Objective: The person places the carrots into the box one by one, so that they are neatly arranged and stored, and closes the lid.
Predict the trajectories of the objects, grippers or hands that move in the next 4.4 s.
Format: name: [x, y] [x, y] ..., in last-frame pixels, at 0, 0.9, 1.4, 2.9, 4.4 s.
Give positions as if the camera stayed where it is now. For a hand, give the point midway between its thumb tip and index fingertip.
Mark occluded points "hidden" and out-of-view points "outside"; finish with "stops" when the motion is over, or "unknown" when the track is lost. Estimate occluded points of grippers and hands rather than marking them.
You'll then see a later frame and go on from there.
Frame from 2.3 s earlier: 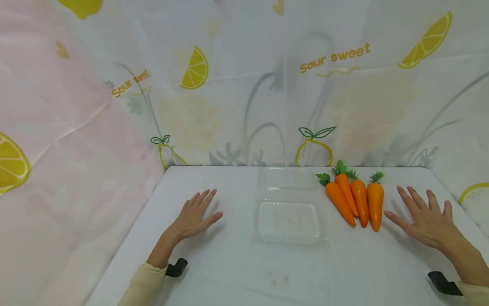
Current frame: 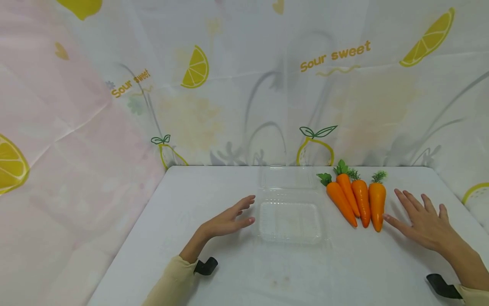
right hand: [387, 202] [385, 199] [381, 197] [377, 199] [375, 195]

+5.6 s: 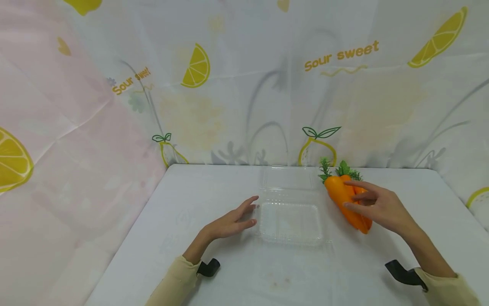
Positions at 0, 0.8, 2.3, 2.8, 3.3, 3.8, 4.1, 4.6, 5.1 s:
orange carrot with feathery leaves: [342, 199] [321, 201] [294, 214] [291, 220] [289, 226] [290, 229] stops
right hand: [343, 195] [319, 198] [289, 213] [287, 219] [286, 225] [286, 229] [286, 231] [285, 232] [288, 224]

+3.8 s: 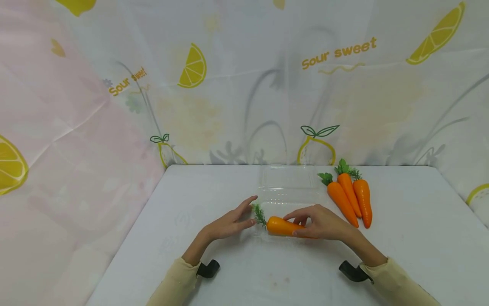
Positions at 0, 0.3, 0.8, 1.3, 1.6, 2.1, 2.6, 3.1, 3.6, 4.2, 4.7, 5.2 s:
right hand: [285, 229] [285, 231] [284, 232] [287, 223] [293, 218] [307, 209] [321, 203] [337, 200] [346, 196] [356, 193] [360, 193] [362, 194]

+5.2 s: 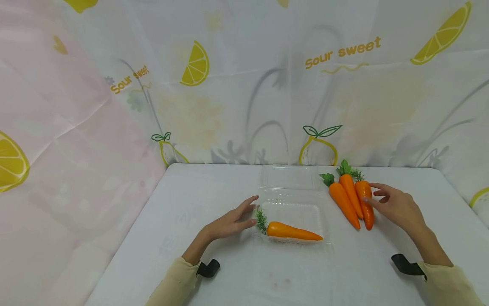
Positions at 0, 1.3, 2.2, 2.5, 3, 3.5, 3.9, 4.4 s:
darker orange carrot with feathery leaves: [366, 202] [366, 202] [371, 199] [373, 197] [370, 194] [358, 195] [351, 198] [343, 198]
right hand: [364, 195] [364, 197] [369, 194] [371, 190] [368, 187] [357, 188] [351, 191] [341, 193]

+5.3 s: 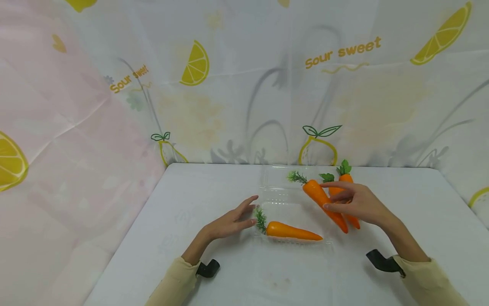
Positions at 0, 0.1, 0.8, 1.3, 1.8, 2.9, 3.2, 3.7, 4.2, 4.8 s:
darker orange carrot with feathery leaves: [322, 201] [321, 201] [307, 205] [299, 209] [296, 213] [295, 220] [294, 220] [294, 221] [296, 218] [298, 215]
right hand: [321, 197] [318, 198] [302, 202] [293, 207] [291, 212] [288, 218] [288, 218] [286, 219] [289, 217] [300, 207]

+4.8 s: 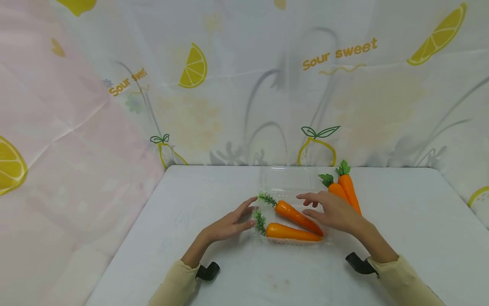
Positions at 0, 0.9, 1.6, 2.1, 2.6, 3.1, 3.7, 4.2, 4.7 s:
right hand: [299, 208] [319, 196] [335, 190] [341, 188] [345, 189] [347, 190] [347, 192] [349, 194] [349, 188]

